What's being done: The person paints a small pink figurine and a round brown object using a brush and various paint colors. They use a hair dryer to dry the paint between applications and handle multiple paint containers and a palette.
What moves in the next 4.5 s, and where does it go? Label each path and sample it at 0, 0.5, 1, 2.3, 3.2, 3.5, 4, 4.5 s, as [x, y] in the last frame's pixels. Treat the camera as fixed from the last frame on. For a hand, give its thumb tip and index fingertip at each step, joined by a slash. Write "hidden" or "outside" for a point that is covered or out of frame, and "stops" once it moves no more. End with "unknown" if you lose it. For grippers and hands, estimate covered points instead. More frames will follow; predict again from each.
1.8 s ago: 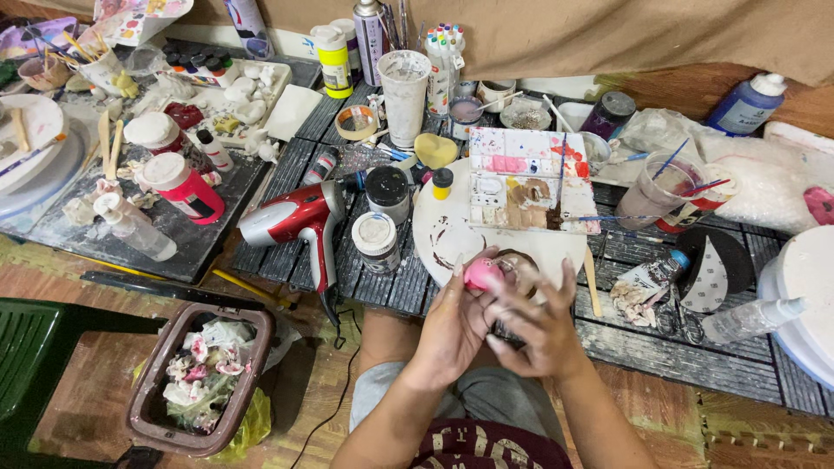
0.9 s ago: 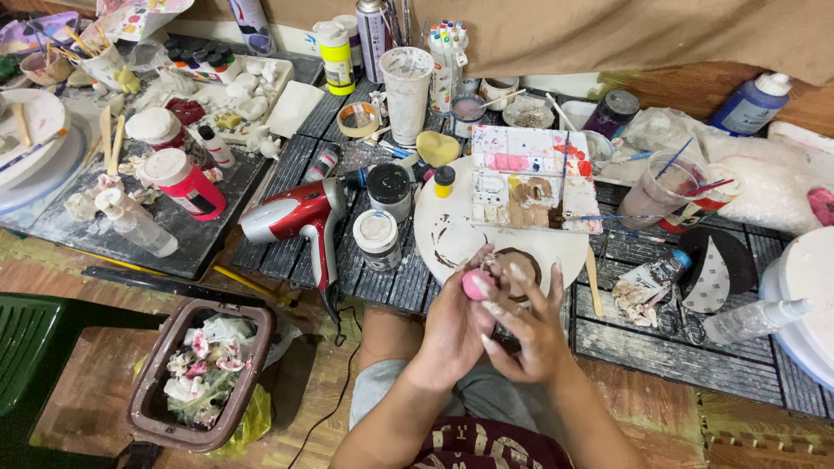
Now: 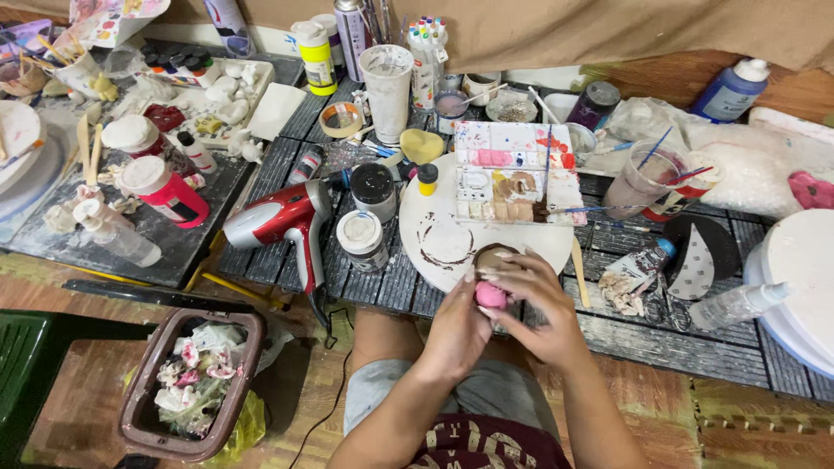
small pink figurine: [491, 294] [513, 298] [523, 300] [493, 286] [483, 288] [484, 283] [496, 281] [510, 311]
sanding disc with grey printed back: [691, 259] [691, 259] [691, 259] [698, 265] [650, 265] stops
left hand: [466, 278]/[492, 266] [492, 276]/[517, 271] [514, 279]/[539, 276] [481, 276]/[504, 274] [472, 274]/[496, 276] [473, 271]/[497, 274] [483, 266]/[510, 259] [526, 333]/[530, 284]
right hand: [488, 316]/[494, 281] [512, 315]/[516, 287] [657, 273]/[672, 256] [705, 284]/[733, 269] [677, 216]/[699, 222] [675, 228]/[696, 222] [550, 328]/[567, 274] [537, 288]/[505, 273]

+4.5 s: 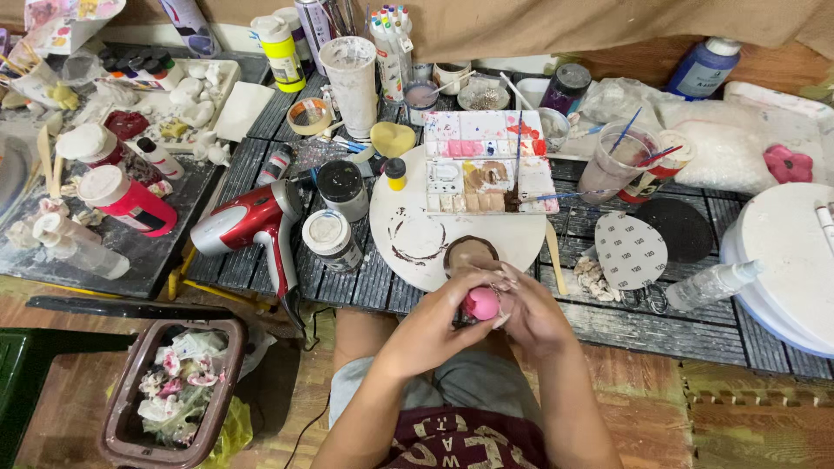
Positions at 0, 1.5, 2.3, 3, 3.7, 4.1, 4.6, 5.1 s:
small pink figurine: [481, 304] [467, 292] [461, 303] [432, 227] [402, 202] [401, 206] [391, 215] [388, 202]
blue-handled paintbrush: [553, 197] [553, 197] [553, 197] [553, 197] [586, 181] [653, 151] hidden hidden
left hand: [495, 326]/[496, 276] [484, 310]/[466, 242] [484, 319]/[464, 248] [411, 217]/[438, 198] [378, 192]/[406, 176] [378, 196]/[403, 179] [369, 203]/[393, 188] [385, 203]/[382, 178]
right hand: [509, 279]/[478, 265] [506, 289]/[479, 280] [497, 297]/[490, 285] [561, 217]/[555, 209] [613, 193]/[609, 181] [677, 139]/[686, 138] [620, 146]/[616, 145] [628, 147]/[626, 138]

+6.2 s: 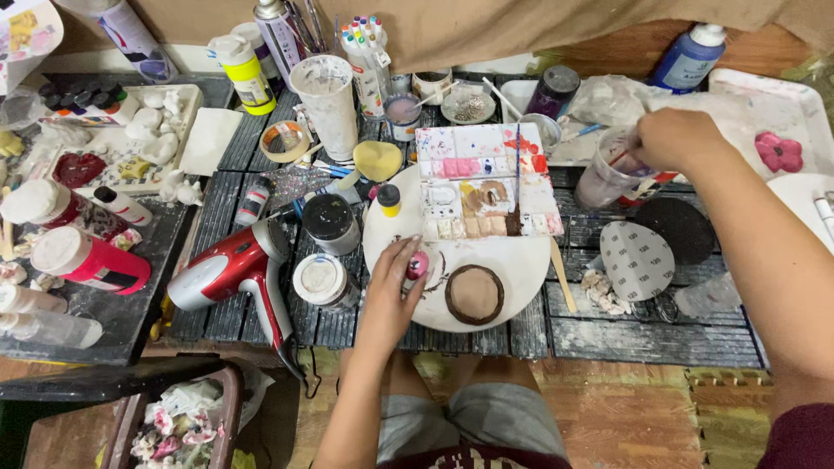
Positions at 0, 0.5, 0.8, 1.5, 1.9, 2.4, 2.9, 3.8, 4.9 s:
small pink figurine: [416, 264] [400, 255] [387, 264] [376, 280] [471, 295] [468, 285] [473, 285] [481, 285] [481, 285]
round brown object: [474, 294] [474, 294] [474, 294] [402, 261] [409, 264] stops
blue-handled paintbrush: [623, 154] [643, 163] [661, 171] [661, 171] [661, 171] [661, 171] [650, 168] [666, 100] [651, 108]
left hand: [427, 278]/[416, 238] [409, 269]/[383, 233] [370, 277]/[374, 247] [354, 297]/[364, 266] [477, 311]/[468, 286] [485, 298]/[459, 258] [531, 287]/[520, 229] [602, 174]/[602, 100] [614, 182]/[597, 101]
right hand: [638, 165]/[641, 156] [622, 163]/[628, 137] [489, 348]/[507, 282] [402, 294]/[408, 239] [567, 304]/[579, 285] [633, 309]/[652, 291] [652, 191]/[642, 166] [692, 68]/[705, 64] [675, 88]/[684, 85]

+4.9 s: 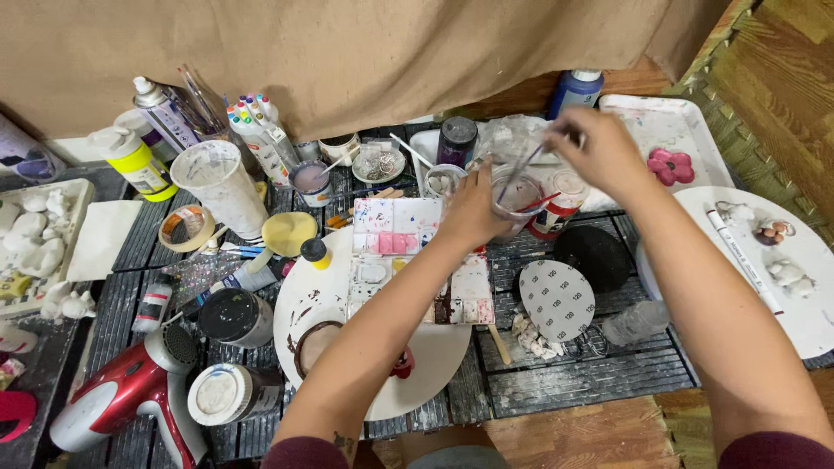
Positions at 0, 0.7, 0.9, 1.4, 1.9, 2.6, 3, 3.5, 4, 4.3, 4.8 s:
blue-handled paintbrush: [528, 162] [651, 321] [608, 375] [608, 399] [620, 401] [623, 414] [565, 382] [528, 329] [420, 249] [422, 238] [405, 234]
left hand: [516, 228]/[485, 154] [515, 338]/[520, 291] [525, 450]/[532, 408] [514, 404]/[516, 360] [518, 385]/[523, 346] [499, 442]/[500, 397] [399, 400]/[379, 360] [401, 383]/[393, 349] [395, 380]/[391, 344] stops
right hand: [545, 140]/[553, 137] [644, 314]/[653, 319] [599, 371]/[604, 364] [607, 383]/[588, 383] [628, 391]/[609, 385] [678, 422]/[641, 411] [587, 378]/[580, 381] [563, 324]/[560, 330] [424, 248]/[425, 245] [428, 232]/[429, 232] [407, 231]/[412, 231]

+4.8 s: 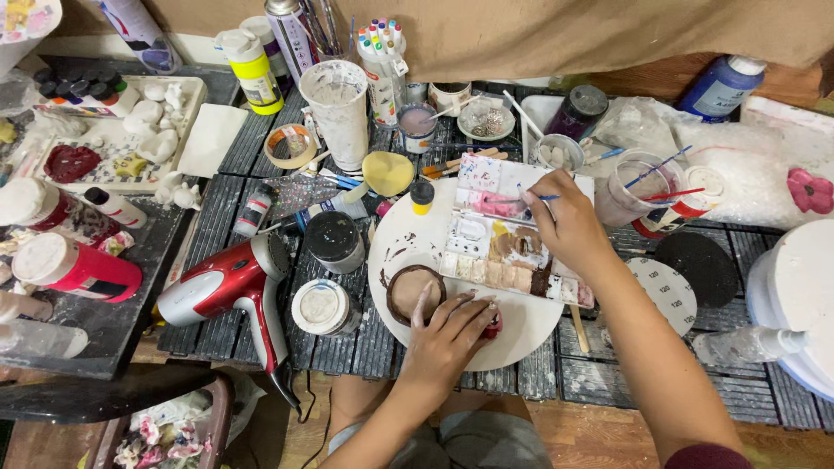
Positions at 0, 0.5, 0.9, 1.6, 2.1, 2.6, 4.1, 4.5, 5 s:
blue-handled paintbrush: [530, 199] [576, 188] [552, 206] [683, 255] [594, 254] [552, 231] [645, 263] [684, 257] [571, 241]
white paint jar with dark label: [339, 250] [339, 250] [339, 250] [339, 250] [339, 250] [339, 250] [339, 250] [334, 251] [435, 250]
black jar lid: [331, 236] [331, 236] [331, 236] [331, 236] [331, 236] [331, 236] [331, 236] [329, 238] [465, 236]
left hand: [479, 341]/[491, 307] [480, 340]/[490, 307] [483, 340]/[488, 305] [474, 344]/[480, 304] [475, 339]/[484, 304] [483, 345]/[493, 312] [337, 307]/[295, 237] [324, 276]/[315, 220] [451, 298]/[431, 202]
right hand: [531, 197]/[534, 199] [592, 172]/[586, 183] [554, 202]/[553, 205] [686, 252]/[677, 248] [603, 259]/[593, 252] [553, 238]/[552, 226] [662, 260]/[650, 264] [721, 271]/[687, 271] [499, 285]/[550, 253]

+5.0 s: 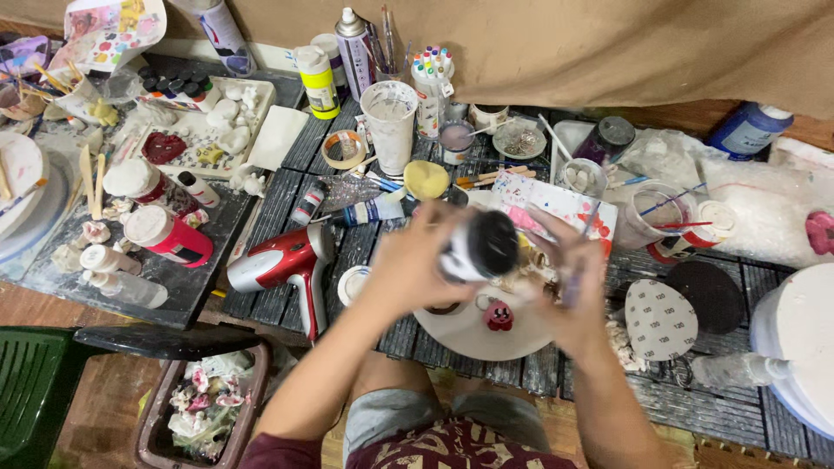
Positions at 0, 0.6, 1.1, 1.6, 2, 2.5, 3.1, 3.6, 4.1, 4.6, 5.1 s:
blue-handled paintbrush: [579, 254] [593, 236] [615, 215] [579, 203] [506, 231] [467, 197] [595, 315] [517, 289] [504, 283] [602, 255] [575, 232]
white paint jar with dark label: [467, 251] [493, 266] [501, 258] [479, 254] [363, 250] [371, 276] [422, 273] [432, 271] [433, 272] [423, 259] [399, 256]
black jar lid: [493, 242] [551, 259] [544, 261] [524, 258] [483, 236] [438, 228] stops
left hand: [477, 292]/[468, 212] [477, 264]/[471, 238] [463, 233]/[486, 226] [434, 240]/[452, 219] [319, 240]/[370, 227] [321, 252]/[369, 233] [364, 246]/[413, 224] [377, 242]/[421, 224] [379, 244]/[424, 226] [370, 241]/[409, 220] [346, 245]/[383, 222]
right hand: [517, 283]/[561, 262] [542, 254]/[569, 263] [525, 294]/[579, 260] [535, 304]/[578, 259] [476, 271]/[490, 219] [447, 241]/[439, 196] [604, 336]/[581, 318] [528, 304]/[526, 291] [502, 288]/[500, 280] [658, 248]/[638, 253] [595, 231]/[592, 232]

